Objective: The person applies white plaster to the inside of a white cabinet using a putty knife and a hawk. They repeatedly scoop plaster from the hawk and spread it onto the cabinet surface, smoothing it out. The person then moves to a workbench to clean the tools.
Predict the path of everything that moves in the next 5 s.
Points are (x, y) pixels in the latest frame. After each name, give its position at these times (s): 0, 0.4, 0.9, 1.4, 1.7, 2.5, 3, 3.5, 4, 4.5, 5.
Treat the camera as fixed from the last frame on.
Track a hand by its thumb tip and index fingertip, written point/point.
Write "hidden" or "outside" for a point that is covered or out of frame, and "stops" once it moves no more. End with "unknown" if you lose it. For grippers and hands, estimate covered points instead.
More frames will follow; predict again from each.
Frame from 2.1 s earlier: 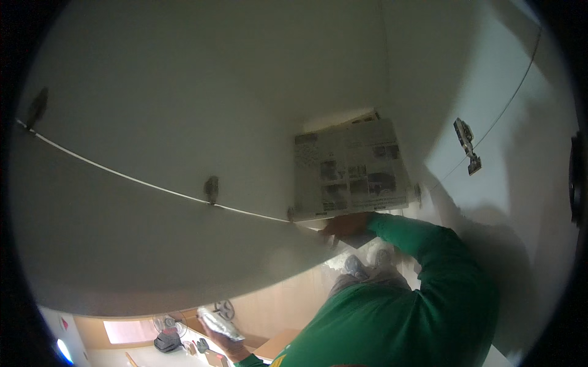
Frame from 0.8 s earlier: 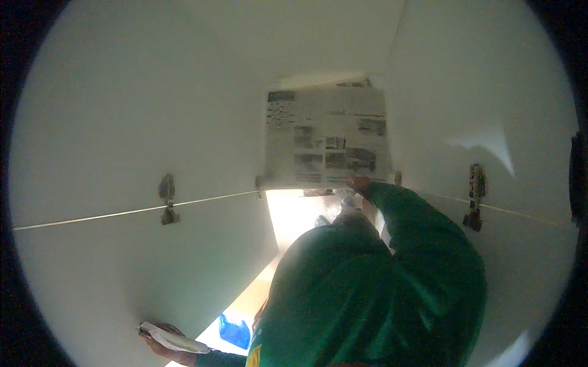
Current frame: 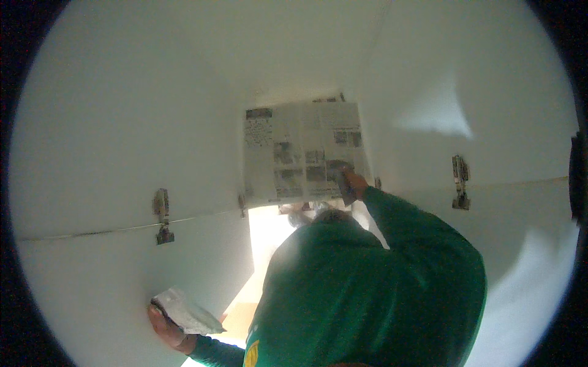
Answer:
wide metal plaster-holding blade (hawk): (188, 312) (201, 278) (190, 244) (186, 156) (204, 133) (95, 210) (126, 243) (105, 231) (131, 182) (126, 171) (168, 180)
flat metal putty knife: (344, 185) (327, 172) (310, 147) (289, 59) (259, 87) (242, 44) (52, 159) (111, 208) (192, 116) (201, 151) (201, 171)
left hand: (153, 309)/(154, 301) (169, 277)/(174, 269) (152, 241)/(164, 234) (138, 142)/(158, 140) (161, 108)/(172, 106) (50, 216)/(61, 194) (137, 265)/(117, 233) (88, 237)/(93, 214) (102, 200)/(117, 179) (125, 210)/(124, 194) (170, 205)/(163, 191)
right hand: (344, 176)/(342, 170) (331, 168)/(329, 161) (323, 156)/(316, 150) (305, 72)/(286, 59) (295, 102)/(269, 110) (259, 44)/(253, 26) (94, 200)/(65, 172) (141, 205)/(109, 220) (214, 127)/(199, 117) (225, 138)/(213, 141) (226, 193)/(202, 166)

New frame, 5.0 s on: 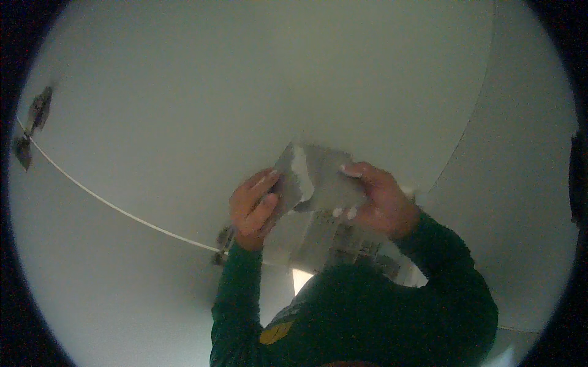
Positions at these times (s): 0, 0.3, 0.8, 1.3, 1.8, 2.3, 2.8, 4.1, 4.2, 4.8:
wide metal plaster-holding blade (hawk): (288, 179) (262, 196) (245, 200) (247, 220) (237, 244) (185, 223) (125, 211) (102, 236) (102, 231) (91, 197)
flat metal putty knife: (331, 179) (383, 48) outside hidden hidden (189, 203) (153, 225) (71, 73) (71, 70) (67, 92)
left hand: (278, 200)/(279, 185) (249, 208)/(253, 197) (227, 211)/(231, 200) (234, 226)/(237, 222) (223, 242)/(227, 237) (188, 221)/(192, 213) (116, 224)/(122, 210) (96, 240)/(100, 236) (95, 236)/(99, 232) (86, 201)/(90, 200)
right hand: (344, 203)/(332, 176) (410, 59)/(395, 44) outside unknown

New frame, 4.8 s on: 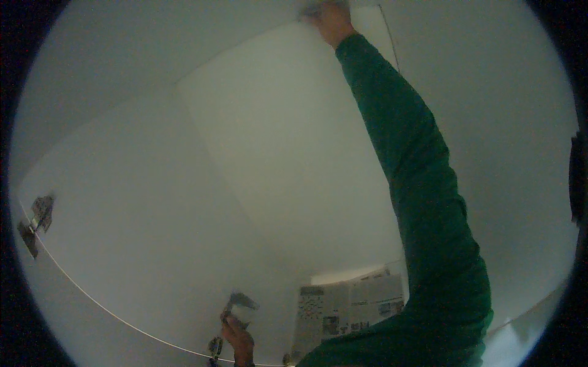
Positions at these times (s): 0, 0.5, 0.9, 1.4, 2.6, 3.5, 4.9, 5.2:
wide metal plaster-holding blade (hawk): (242, 309) (172, 236) (158, 169) (158, 133) (162, 141) (161, 218) (173, 274) (182, 285)
flat metal putty knife: (321, 12) (208, 62) (156, 151) (178, 132) (188, 76) (191, 98) (179, 119) (189, 120)
left hand: (234, 320)/(233, 315) (162, 233)/(168, 235) (155, 168)/(159, 167) (152, 135)/(155, 134) (158, 141)/(160, 142) (158, 217)/(159, 218) (168, 274)/(168, 273) (177, 286)/(176, 284)
right hand: (312, 11)/(311, 9) (203, 69)/(205, 65) (162, 152)/(153, 152) (178, 133)/(178, 133) (186, 78)/(188, 76) (186, 103)/(189, 97) (175, 128)/(173, 124) (184, 128)/(184, 125)

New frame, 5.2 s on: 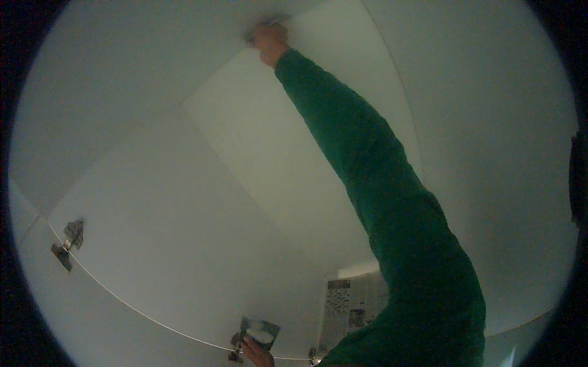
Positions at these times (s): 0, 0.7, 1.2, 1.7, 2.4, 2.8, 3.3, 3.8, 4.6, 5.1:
wide metal plaster-holding blade (hawk): (260, 335) (266, 279) (379, 331) outside hidden hidden hidden hidden hidden hidden
flat metal putty knife: (266, 28) (336, 254) (449, 326) (528, 149) outside hidden hidden hidden hidden hidden
left hand: (251, 339)/(248, 334) (246, 291)/(252, 275) (411, 345)/(376, 353) outside unknown
right hand: (256, 43)/(255, 40) (348, 261)/(331, 259) (477, 299)/(452, 310) (534, 161)/(527, 139) outside unknown

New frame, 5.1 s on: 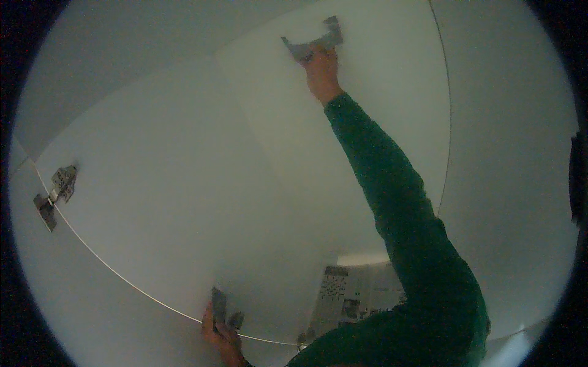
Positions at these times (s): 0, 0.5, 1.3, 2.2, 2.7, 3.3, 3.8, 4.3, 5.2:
wide metal plaster-holding blade (hawk): (219, 307) (249, 331) (291, 342) (372, 300) (401, 328) outside outside outside (470, 343)
flat metal putty knife: (312, 40) (337, 13) (363, 14) (413, 269) (433, 305) (491, 103) (458, 10) outside (502, 298)
left hand: (215, 318)/(213, 302) (256, 343)/(239, 329) (282, 354)/(273, 338) (352, 310)/(342, 296) (406, 334)/(396, 323) outside outside outside (477, 346)/(461, 341)
right hand: (303, 57)/(307, 44) (325, 26)/(321, 21) (349, 30)/(348, 23) (426, 281)/(412, 275) (455, 315)/(446, 300) (493, 125)/(486, 112) (447, 13)/outside outside (512, 291)/(503, 304)

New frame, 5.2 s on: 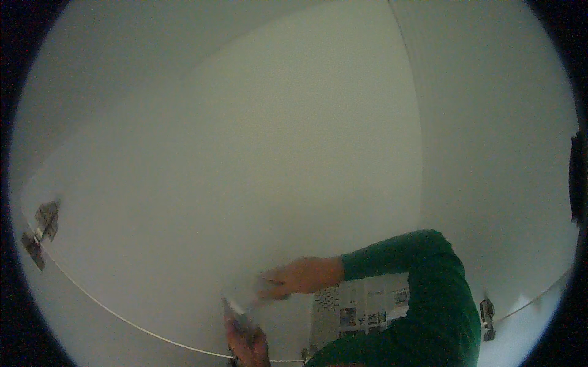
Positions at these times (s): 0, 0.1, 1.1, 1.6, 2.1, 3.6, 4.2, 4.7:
wide metal plaster-holding blade (hawk): (240, 317) (223, 319) (231, 338) hidden hidden (235, 360) outside outside
flat metal putty knife: (260, 287) (285, 256) (402, 4) (349, 3) (292, 22) (405, 57) (422, 12) (370, 4)
left hand: (241, 322)/(234, 311) (229, 326)/(217, 316) (211, 338)/(211, 325) unknown
right hand: (290, 289)/(266, 295) (301, 258)/(279, 260) outside (339, 8)/outside (281, 33)/(306, 12) (396, 74)/(399, 61) (420, 12)/(428, 0) (356, 19)/(368, 4)

